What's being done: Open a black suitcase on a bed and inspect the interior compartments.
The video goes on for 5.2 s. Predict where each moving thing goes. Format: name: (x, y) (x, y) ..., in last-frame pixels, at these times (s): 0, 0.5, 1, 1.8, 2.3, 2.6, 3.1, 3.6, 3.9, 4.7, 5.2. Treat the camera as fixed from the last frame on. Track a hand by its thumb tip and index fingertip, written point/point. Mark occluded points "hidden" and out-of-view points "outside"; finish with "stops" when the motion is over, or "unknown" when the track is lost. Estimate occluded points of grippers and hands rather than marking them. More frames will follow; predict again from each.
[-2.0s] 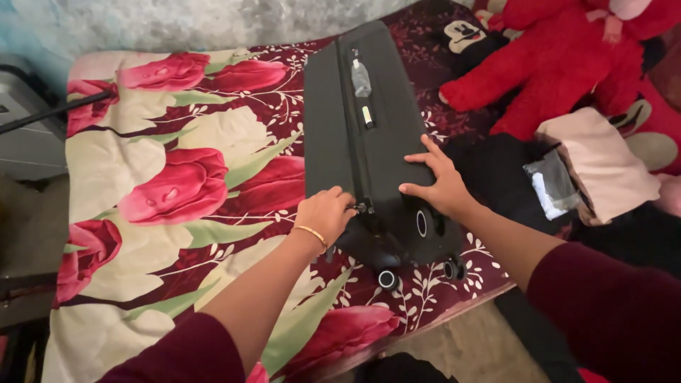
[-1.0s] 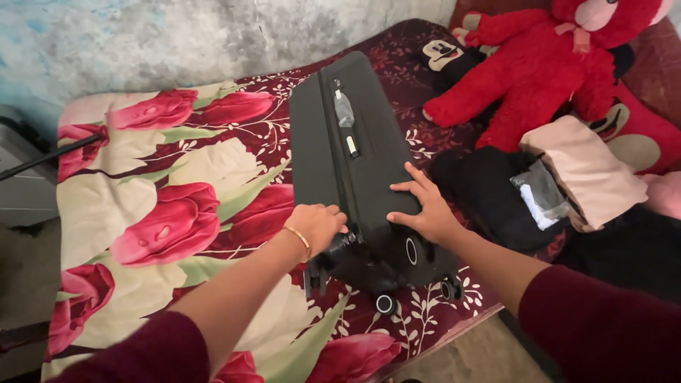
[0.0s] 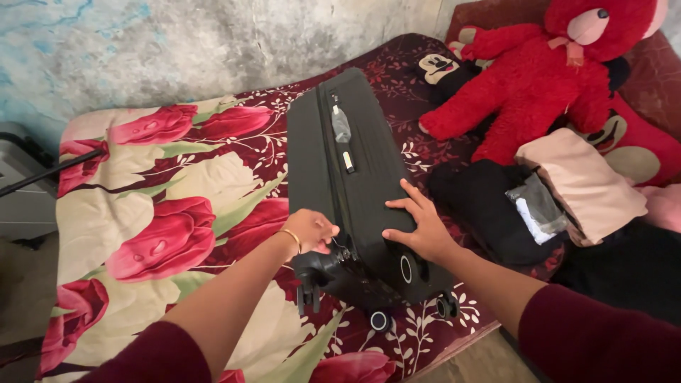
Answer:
large black hard-shell suitcase: (354, 194) (352, 192) (347, 191) (351, 188) (374, 180) stops
left hand: (336, 230)/(332, 235) (333, 223)/(333, 227) (319, 177)/(320, 182) (326, 174)/(326, 174) (335, 172)/(334, 175) (332, 177)/(317, 181) (359, 180)/(330, 177) (348, 173)/(326, 169) (349, 178)/(326, 172) (348, 170)/(338, 154) (347, 144)/(346, 146)
right hand: (387, 237)/(389, 206) (385, 235)/(388, 204) (376, 228)/(381, 201) (351, 210)/(348, 190) (347, 191)/(344, 180) (346, 192)/(351, 189) (342, 152)/(346, 146) (339, 128)/(341, 122) (339, 120)/(343, 116) stops

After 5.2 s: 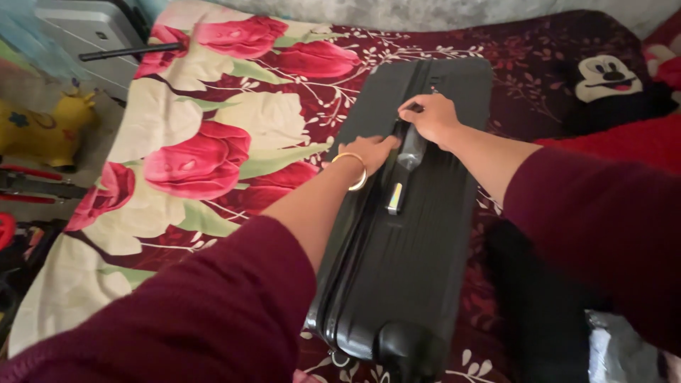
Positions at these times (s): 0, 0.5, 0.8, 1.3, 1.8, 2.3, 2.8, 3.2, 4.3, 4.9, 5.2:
large black hard-shell suitcase: (402, 207) (406, 203) (398, 196) (400, 196) (422, 199) (423, 205) (421, 220) (416, 232) (410, 274) (417, 312) (411, 328)
left hand: (393, 150)/(396, 147) (425, 150)/(384, 122) (420, 154)/(384, 123) (414, 139)/(388, 128) (406, 170)/(403, 130) (410, 172)/(405, 137) (395, 198)/(388, 181) (395, 247)/(339, 208) (417, 312)/(422, 264) (448, 355)/(428, 279) (440, 343)/(424, 273)
right hand: (402, 115)/(400, 111) (398, 101)/(408, 98) (411, 71)/(418, 67) (422, 59)/(438, 45) (420, 163)/(462, 111) (426, 161)/(463, 116) (456, 238)/(515, 205) (451, 257)/(507, 220) (372, 373)/(378, 375) outside (387, 381)/(371, 373)

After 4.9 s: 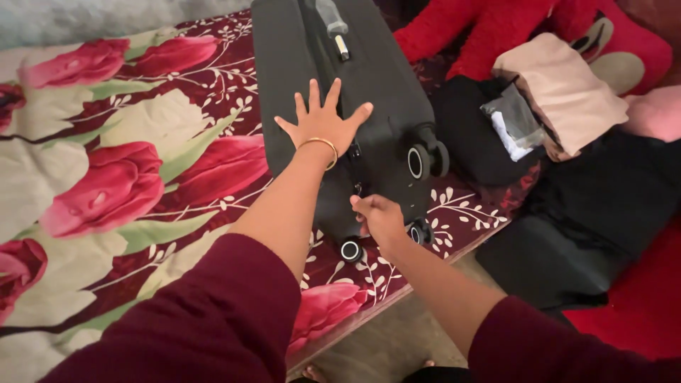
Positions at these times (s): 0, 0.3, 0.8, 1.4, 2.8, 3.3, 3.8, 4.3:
large black hard-shell suitcase: (340, 112) (342, 123) (340, 120) (342, 121) (305, 89) (322, 91) (324, 85) (330, 86)
left hand: (371, 111)/(334, 80) (362, 107)/(329, 77) (360, 108)/(328, 80) (346, 85)/(314, 58) (316, 117)/(251, 103) (294, 172)/(270, 184) (287, 168)/(260, 178) (295, 172)/(270, 170)
right hand: (353, 199)/(356, 211) (354, 194)/(342, 201) (364, 206)/(359, 213) (375, 225)/(378, 232) (360, 147)/(390, 87) (375, 150)/(410, 147) (395, 137)/(420, 139) (392, 132)/(401, 143)

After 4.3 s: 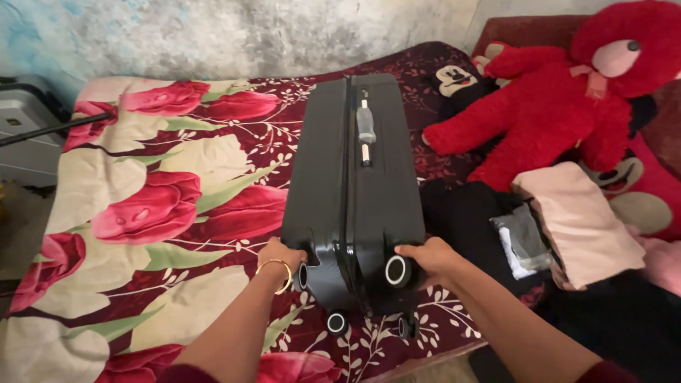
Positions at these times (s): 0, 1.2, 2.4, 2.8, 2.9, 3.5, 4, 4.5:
large black hard-shell suitcase: (354, 191) (290, 210) (301, 209) (310, 198) (312, 198) (318, 195) (328, 188) (316, 190)
left hand: (305, 258)/(284, 248) (184, 243)/(187, 239) (332, 185)/(309, 167) (331, 170)/(307, 171) (331, 171)/(308, 170) (302, 181)/(291, 170) (384, 127)/(354, 116) (407, 127)/(377, 112)
right hand: (398, 249)/(407, 257) (251, 297)/(247, 317) (365, 168)/(359, 161) (398, 122)/(398, 117) (396, 121)/(402, 120) (413, 137)/(425, 134) (415, 121)/(413, 132) (388, 109)/(392, 116)

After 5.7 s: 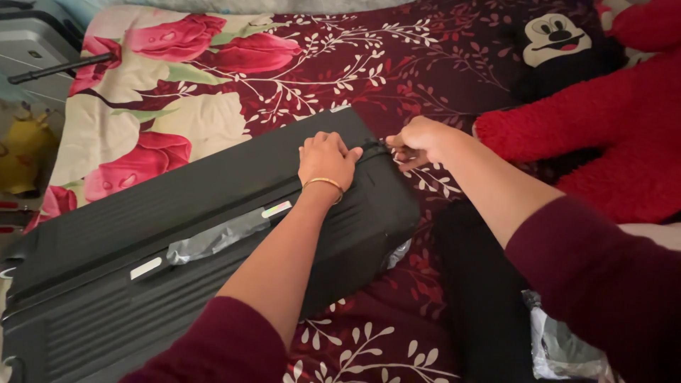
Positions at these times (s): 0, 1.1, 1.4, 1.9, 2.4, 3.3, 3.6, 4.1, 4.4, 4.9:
large black hard-shell suitcase: (213, 255) (235, 232) (223, 221) (242, 198) (206, 219) (198, 230) (184, 253) (172, 269) (138, 301) (105, 353)
left hand: (360, 150)/(344, 155) (383, 130)/(361, 125) (429, 146)/(410, 135) (398, 148)/(374, 150) (422, 153)/(401, 155) (306, 180)/(263, 144) (241, 216)/(248, 167) (202, 319)/(161, 254) (191, 365)/(145, 296) outside/(118, 352)
right hand: (388, 140)/(390, 148) (367, 185)/(363, 185) (378, 191)/(375, 194) (374, 204)/(379, 209) (364, 222)/(372, 229) (292, 170)/(292, 130) (249, 218)/(257, 156) (279, 290)/(274, 199) (271, 332)/(266, 235) outside/(246, 288)

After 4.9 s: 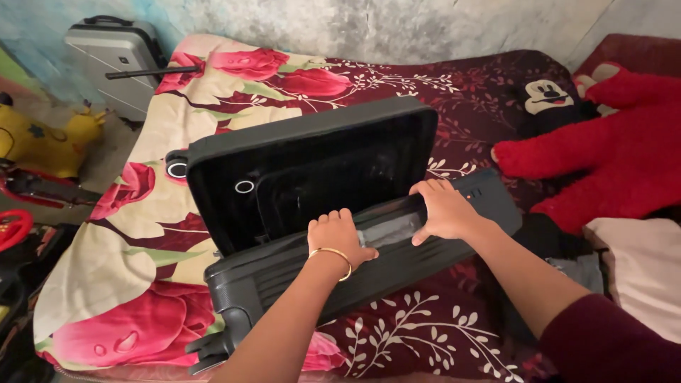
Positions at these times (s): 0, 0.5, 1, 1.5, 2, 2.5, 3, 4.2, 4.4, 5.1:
large black hard-shell suitcase: (335, 223) (315, 233) (318, 235) (328, 222) (352, 193) (365, 212) (362, 216) (337, 268) (334, 263) (323, 253)
left hand: (376, 256)/(342, 223) (368, 279)/(338, 243) (369, 279)/(340, 242) (446, 197)/(437, 188) (474, 172)/(441, 178) (467, 170)/(441, 178) (482, 187)/(459, 192) (487, 333)/(467, 327) (479, 318)/(463, 313) outside/(333, 375)
right hand: (419, 245)/(413, 194) (414, 267)/(412, 213) (414, 267)/(412, 214) (452, 202)/(442, 176) (460, 177)/(451, 182) (415, 208)/(409, 214) (407, 220)/(401, 226) (501, 287)/(545, 270) (470, 290)/(478, 317) (448, 310)/(443, 323)

